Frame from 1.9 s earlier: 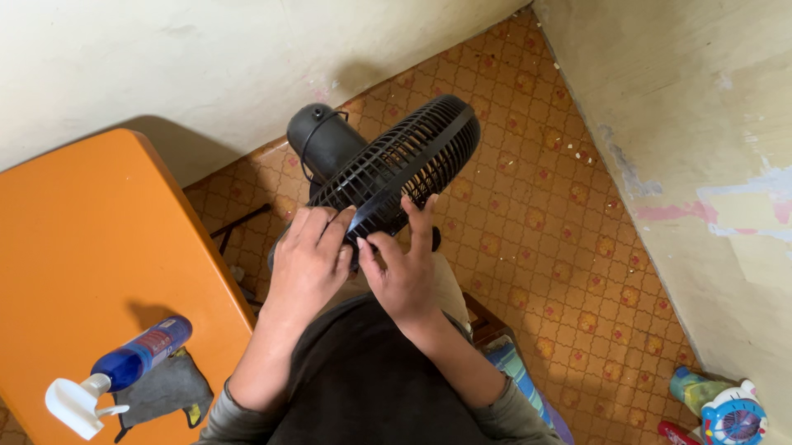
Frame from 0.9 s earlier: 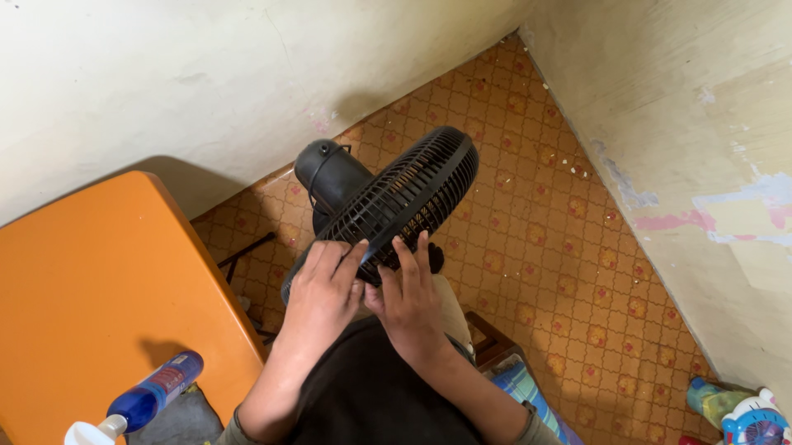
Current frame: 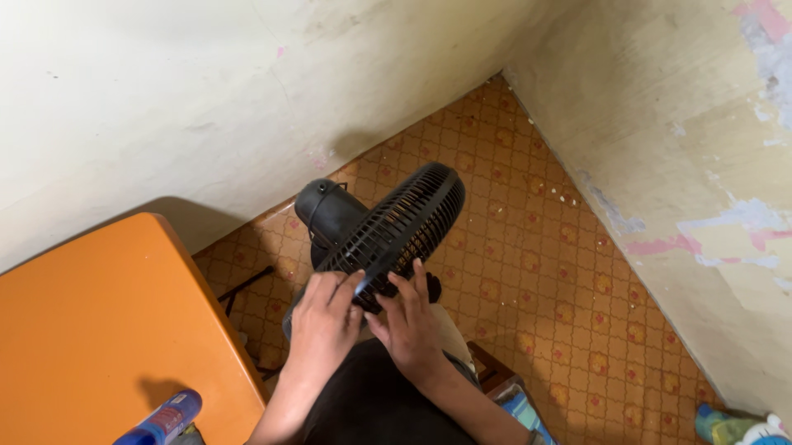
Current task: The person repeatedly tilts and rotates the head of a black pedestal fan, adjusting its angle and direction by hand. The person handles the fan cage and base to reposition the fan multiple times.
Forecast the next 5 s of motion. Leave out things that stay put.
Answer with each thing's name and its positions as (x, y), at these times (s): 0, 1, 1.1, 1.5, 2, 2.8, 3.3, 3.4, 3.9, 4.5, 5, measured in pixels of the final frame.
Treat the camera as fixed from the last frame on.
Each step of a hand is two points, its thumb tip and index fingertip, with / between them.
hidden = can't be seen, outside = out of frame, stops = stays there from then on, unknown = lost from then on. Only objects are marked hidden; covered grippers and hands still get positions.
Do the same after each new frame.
black pedestal fan: (375, 239) (395, 234) (394, 238) (377, 257) (380, 261) (388, 261) (387, 266) (390, 265) (387, 256) (392, 266) (387, 256)
left hand: (350, 305)/(358, 272) (359, 313)/(370, 273) (367, 313)/(357, 279) (299, 360)/(273, 344) (314, 385)/(309, 343) (309, 361)/(320, 351) (330, 364)/(326, 346) (333, 364)/(327, 346) (322, 345)/(330, 344) (400, 338)/(353, 354) (394, 309)/(347, 324)
right hand: (368, 314)/(382, 294) (468, 235)/(439, 241) (466, 231)/(434, 236) (459, 216)/(431, 219) (471, 211)/(445, 218) (469, 191)/(449, 204) (469, 190)/(451, 192) (473, 189)/(455, 190) (470, 193)/(458, 194) (470, 197)/(457, 195) (490, 188)/(461, 197)

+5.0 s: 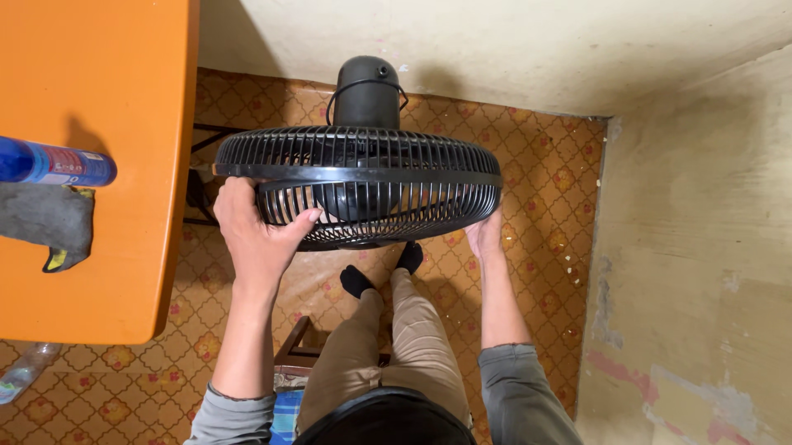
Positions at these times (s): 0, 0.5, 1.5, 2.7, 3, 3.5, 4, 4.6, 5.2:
black pedestal fan: (361, 173) (362, 173) (355, 172) (352, 139) (358, 143) (369, 147) (381, 164) (378, 143) (374, 153)
left hand: (322, 208)/(267, 186) (325, 204)/(273, 165) (301, 204)/(244, 189) (477, 182)/(480, 156) (483, 188)/(478, 145) (479, 192)/(479, 160) (481, 191)/(480, 172) (490, 176)/(470, 162) (498, 180)/(472, 169)
right hand: (502, 196)/(471, 186) (506, 194)/(473, 180) (494, 198)/(479, 186) (465, 182)/(459, 172) (458, 186)/(457, 175) (447, 194)/(448, 179) (458, 195)/(461, 180) (437, 185)/(449, 176) (463, 188)/(463, 168)

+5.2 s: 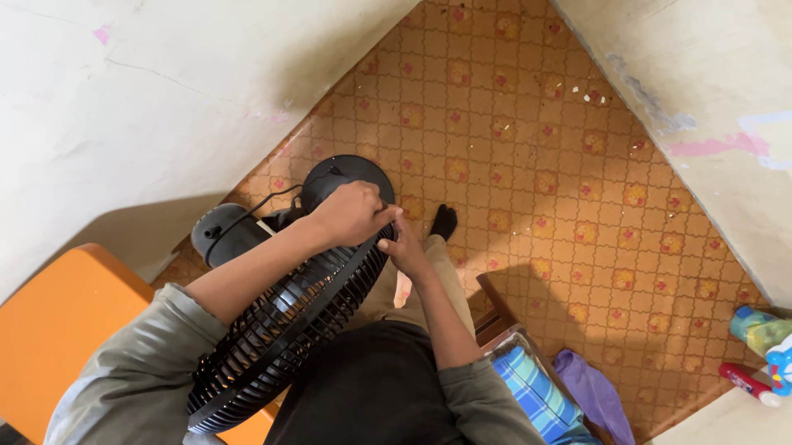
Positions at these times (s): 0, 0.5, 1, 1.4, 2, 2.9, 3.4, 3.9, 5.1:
black pedestal fan: (287, 303) (283, 309) (273, 302) (253, 308) (268, 310) (279, 308) (285, 300) (284, 301) (278, 299)
left hand: (396, 214)/(372, 220) (391, 229)/(373, 215) (400, 294)/(373, 293) (388, 249)/(353, 292) (388, 232)/(353, 305) (382, 234)/(358, 298) (393, 229)/(359, 289) (393, 231)/(355, 302) (393, 253)/(378, 255)
right hand: (380, 242)/(375, 205) (386, 236)/(380, 205) (383, 227)/(377, 209) (383, 233)/(370, 225) (394, 232)/(385, 228) (409, 233)/(389, 218) (384, 231)/(335, 204) (396, 225)/(338, 214) (398, 226)/(335, 206)

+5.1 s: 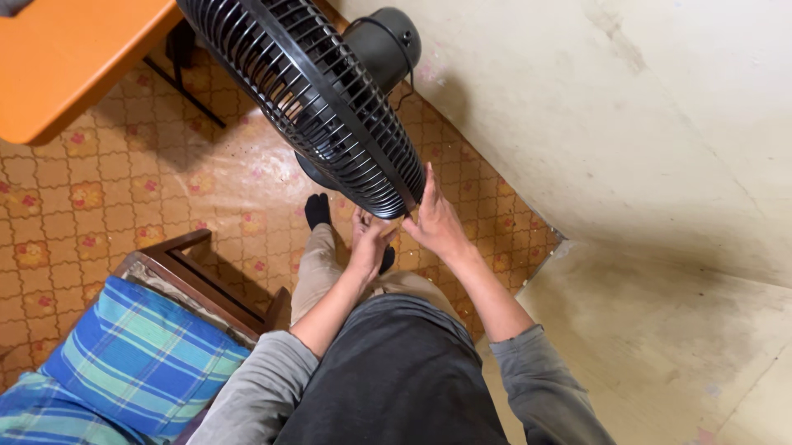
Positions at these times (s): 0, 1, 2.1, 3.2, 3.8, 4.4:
black pedestal fan: (316, 94) (335, 105) (344, 111) (324, 115) (315, 88) (334, 89)
left hand: (381, 221)/(357, 200) (338, 193)/(364, 183) (418, 212)/(371, 197) (345, 197)/(272, 155) (240, 117)/(234, 113) (214, 68)/(227, 55)
right hand: (405, 223)/(435, 165) (414, 209)/(445, 171) (421, 206)/(446, 160) (433, 212)/(445, 156) (426, 202)/(440, 145) (431, 212)/(459, 198)

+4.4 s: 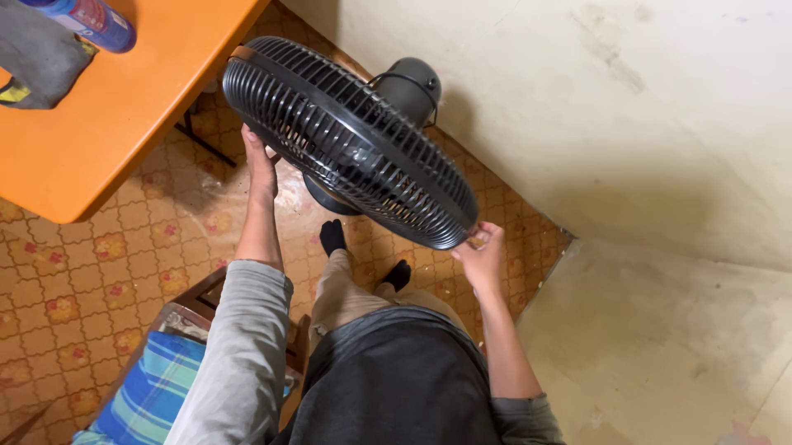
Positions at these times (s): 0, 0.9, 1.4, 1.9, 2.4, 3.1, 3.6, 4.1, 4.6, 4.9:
black pedestal fan: (355, 138) (378, 145) (376, 149) (391, 160) (397, 160) (403, 155) (401, 151) (405, 157) (412, 153) (416, 149)
left hand: (246, 134)/(251, 114) (257, 141)/(274, 127) (234, 124)/(258, 105) (248, 148)/(257, 111) (274, 146)/(270, 134) (284, 137)/(280, 131) (348, 213)/(319, 148) (355, 204)/(326, 133) (355, 198)/(324, 131) (376, 211)/(364, 147)
right hand: (455, 240)/(479, 224) (492, 233)/(475, 221) (483, 248)/(472, 228) (498, 253)/(473, 235) (499, 245)/(475, 230) (374, 190)/(418, 181) (371, 178)/(429, 180) (394, 192)/(439, 202) (405, 184)/(439, 197) (404, 181)/(439, 197)

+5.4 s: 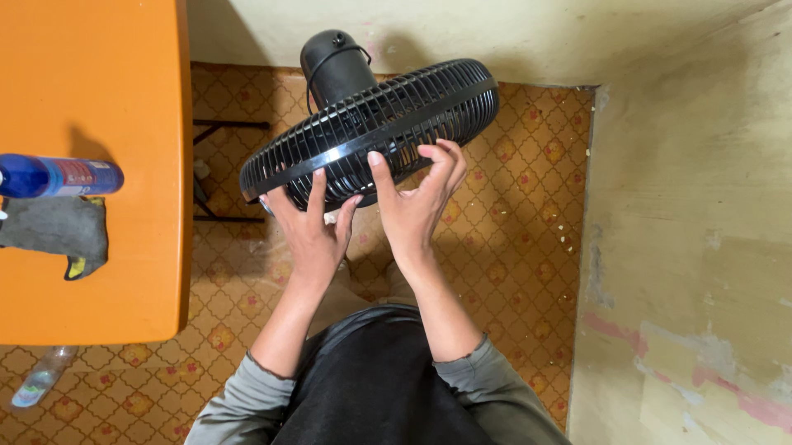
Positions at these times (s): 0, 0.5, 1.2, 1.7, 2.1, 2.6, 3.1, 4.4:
left hand: (358, 203)/(320, 168) (333, 208)/(308, 190) (340, 170)/(338, 135) (338, 160)/(337, 138) (338, 155)/(337, 136) (351, 160)/(352, 125) (357, 152)/(347, 129) (354, 146)/(345, 125)
right hand: (375, 159)/(422, 149) (385, 158)/(429, 137) (376, 155)/(420, 139) (375, 153)/(423, 138) (374, 155)/(422, 141) (377, 156)/(420, 141) (375, 154)/(419, 145) (375, 190)/(387, 182)

